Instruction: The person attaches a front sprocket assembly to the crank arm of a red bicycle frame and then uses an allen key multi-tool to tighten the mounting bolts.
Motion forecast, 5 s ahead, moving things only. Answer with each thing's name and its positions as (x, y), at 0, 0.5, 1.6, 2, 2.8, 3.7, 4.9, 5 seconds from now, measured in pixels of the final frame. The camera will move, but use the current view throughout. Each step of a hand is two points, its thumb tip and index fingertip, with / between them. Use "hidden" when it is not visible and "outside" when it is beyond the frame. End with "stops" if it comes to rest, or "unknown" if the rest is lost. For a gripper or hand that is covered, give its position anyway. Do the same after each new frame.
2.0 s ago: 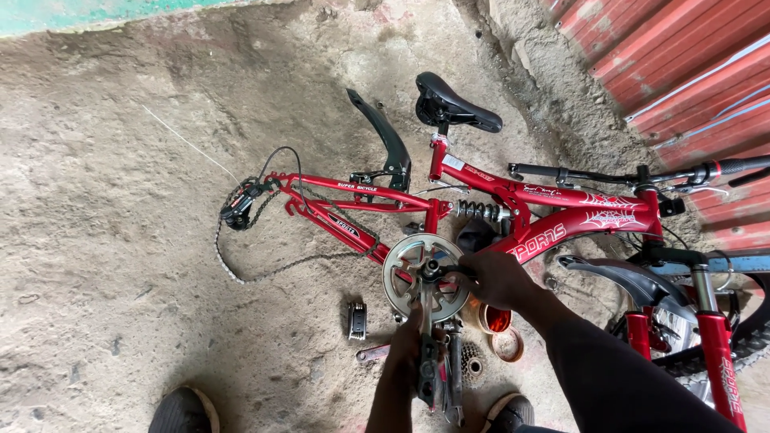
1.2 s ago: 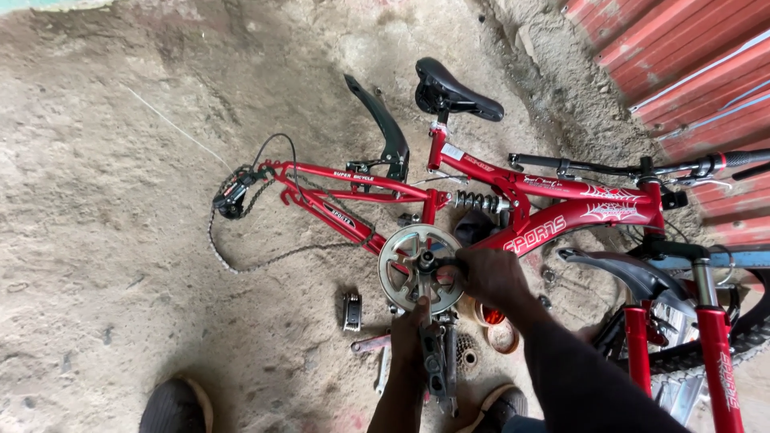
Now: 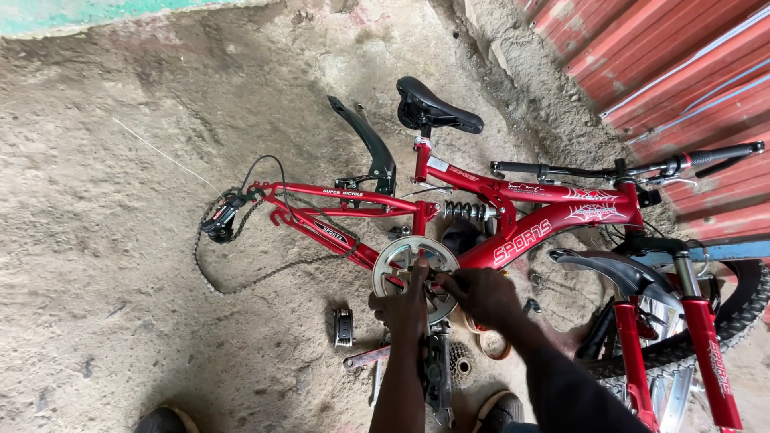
black-handled ratchet wrench with socket: (448, 283) (452, 260) (449, 268) (442, 289) (449, 285) (450, 271) (449, 265) (450, 265)
left hand: (425, 265)/(368, 299) (424, 261)/(374, 296) (425, 311)/(437, 332) (425, 311)/(434, 327) (425, 265)/(377, 296) (428, 265)/(378, 298) (424, 305)/(440, 335) (425, 308)/(440, 333)
right hand: (442, 277)/(456, 294) (439, 271)/(460, 278) (439, 279)/(456, 274) (433, 285)/(451, 306) (435, 281)/(451, 303) (438, 279)/(467, 290) (444, 277)/(458, 269) (440, 279)/(457, 268)

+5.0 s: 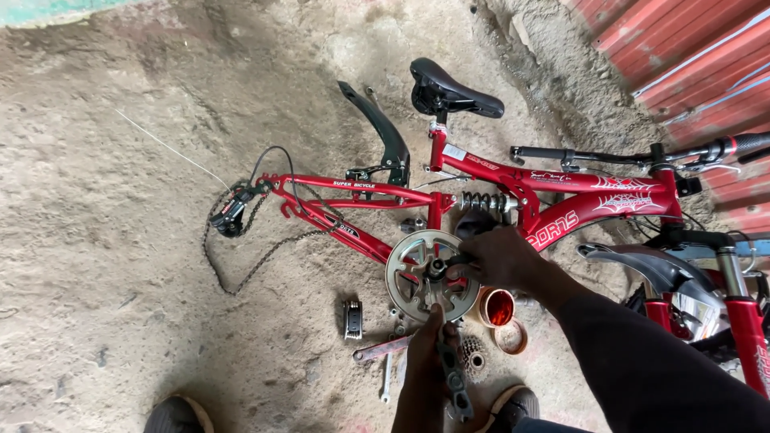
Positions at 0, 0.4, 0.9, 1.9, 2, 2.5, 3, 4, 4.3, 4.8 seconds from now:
black-handled ratchet wrench with socket: (463, 259) (465, 264) (466, 284) (473, 258) (466, 267) (432, 330) (411, 315) (470, 228) (487, 234) (514, 313)
folding allen key multi-tool: (353, 319) (353, 319) (353, 319) (353, 319) (353, 319) (353, 319) (353, 319) (353, 319) (353, 319) (349, 302)
left hand: (436, 304)/(452, 330) (434, 310)/(447, 331) (437, 311)/(454, 330) (441, 310)/(463, 329) (440, 312)/(463, 331) (410, 302)/(420, 322) (373, 282)/(398, 299) (535, 260)/(501, 259) (457, 241)/(439, 252) (359, 301)/(345, 301)
right hand: (452, 274)/(471, 262) (450, 272)/(471, 266) (440, 280)/(473, 295) (467, 266)/(482, 282) (461, 274)/(485, 299) (470, 343)/(464, 359) (478, 384)/(477, 338) (509, 289)/(506, 259) (510, 284)/(515, 261) (521, 290)/(516, 311)

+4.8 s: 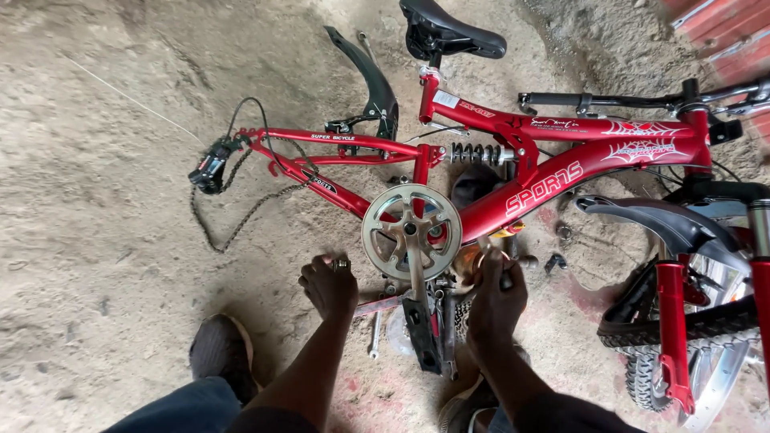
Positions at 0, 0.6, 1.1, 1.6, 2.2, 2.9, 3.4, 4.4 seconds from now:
black-handled ratchet wrench with socket: (503, 277) (519, 254) stops
folding allen key multi-tool: (338, 265) (299, 271) (455, 207) (469, 207) (437, 185) (513, 190) (489, 196) (483, 202)
left hand: (343, 263)/(330, 263) (309, 269)/(307, 270) (433, 178)/(436, 153) (475, 159)/(472, 189) (428, 137)/(443, 154) (535, 176)/(567, 129) (529, 227)/(535, 138) (530, 236)/(526, 150)
right hand: (494, 250)/(488, 272) (426, 306)/(420, 313) (491, 286)/(539, 200) (496, 251)/(542, 146) (498, 196)/(471, 211) (558, 168)/(517, 161) (555, 178)/(528, 168) (544, 188)/(520, 183)

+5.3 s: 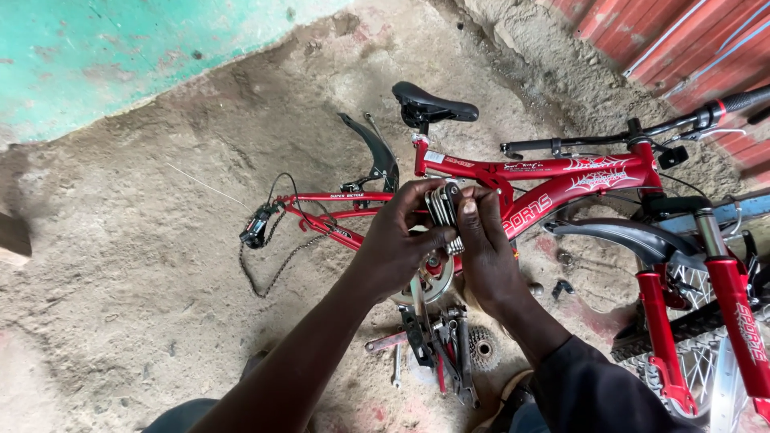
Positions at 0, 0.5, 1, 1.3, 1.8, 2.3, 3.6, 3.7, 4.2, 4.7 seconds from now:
folding allen key multi-tool: (445, 218) (442, 217) (450, 228) (378, 266) (361, 354) (332, 289) (388, 222) (393, 226) (384, 212) (384, 207)
flat pedal wrench with reddish handle: (392, 340) (392, 340) (392, 340) (392, 340) (394, 338) (429, 331) (458, 229) (457, 224) (454, 232) (447, 236)
left hand: (455, 233)/(444, 184) (455, 225)/(458, 197) (441, 215)/(440, 220) (364, 234)/(375, 243) (337, 333)/(346, 348) (311, 273)/(329, 278) (352, 158)/(404, 200) (367, 163)/(416, 209) (376, 182)/(383, 185) (371, 178)/(378, 178)
right hand: (474, 198)/(457, 194) (463, 206)/(453, 204) (487, 189)/(442, 209) (472, 262)/(468, 277) (383, 337)/(394, 326) (420, 328)/(417, 337) (446, 226)/(437, 241) (445, 230)/(439, 241) (444, 228)/(444, 222) (436, 228)/(434, 246)

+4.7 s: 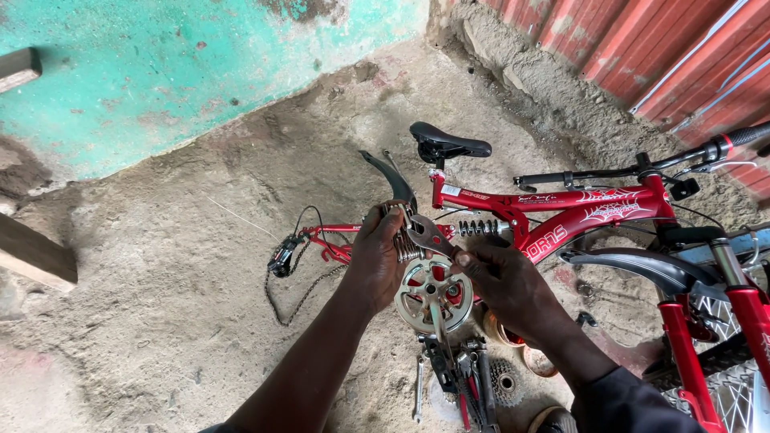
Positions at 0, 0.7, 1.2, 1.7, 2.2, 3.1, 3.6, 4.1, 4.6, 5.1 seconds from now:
folding allen key multi-tool: (408, 237) (408, 231) (457, 262) (472, 279) (443, 248) (469, 281) (449, 286) (457, 288) (464, 289) (467, 282)
flat pedal wrench with reddish handle: (467, 261) (449, 270) (506, 237) (517, 227) (434, 260) (329, 247) (317, 246) (315, 248) (314, 249) (300, 253)
left hand: (396, 210)/(402, 210) (401, 209)/(407, 203) (458, 245)/(463, 233) (481, 261)/(481, 253) (432, 222)/(448, 229) (369, 202)/(375, 203) (374, 197)/(385, 201) (382, 195)/(392, 203) stops
right hand: (456, 255)/(454, 271) (458, 260)/(437, 286) (448, 258)/(463, 228) (484, 222)/(472, 245) (438, 240)/(437, 232) (471, 294)/(465, 272) (451, 297)/(437, 278) (460, 305)/(447, 282) (467, 302)/(474, 289) (461, 310)/(471, 296)

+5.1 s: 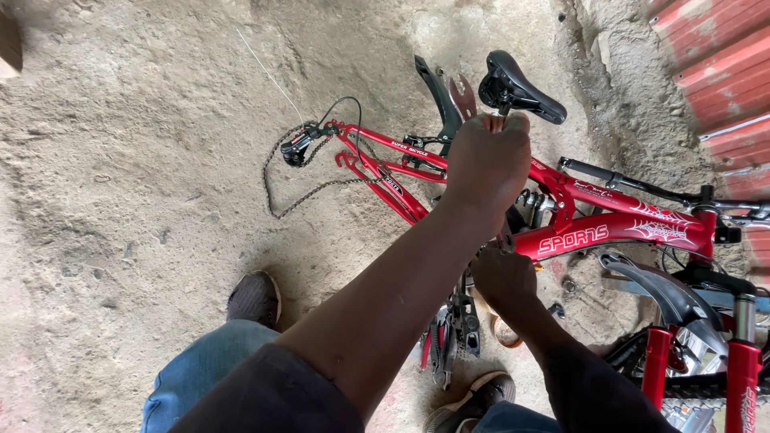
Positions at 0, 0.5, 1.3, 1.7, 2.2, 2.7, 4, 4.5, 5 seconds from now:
folding allen key multi-tool: (496, 247) (518, 245) (588, 204) (543, 226) hidden hidden (537, 225) (573, 190) (572, 180)
flat pedal wrench with reddish handle: (484, 160) (497, 153) (516, 198) (490, 187) (494, 185) (500, 172) (496, 175) (510, 210) (520, 188)
left hand: (516, 124)/(515, 130) (542, 149)/(541, 161) (567, 205)/(539, 213) (535, 204)/(505, 195) (533, 197)/(509, 188) (540, 194)/(517, 186) (525, 187)/(508, 189) (557, 169)/(548, 177) (593, 183)/(560, 168)
right hand: (480, 271)/(493, 261) (511, 263)/(506, 228) (580, 206)/(585, 185) (535, 239)/(539, 211) (487, 252)/(489, 237) (488, 257)/(491, 243) (515, 240)/(519, 215) (557, 230)/(601, 201) (560, 228)/(601, 183)

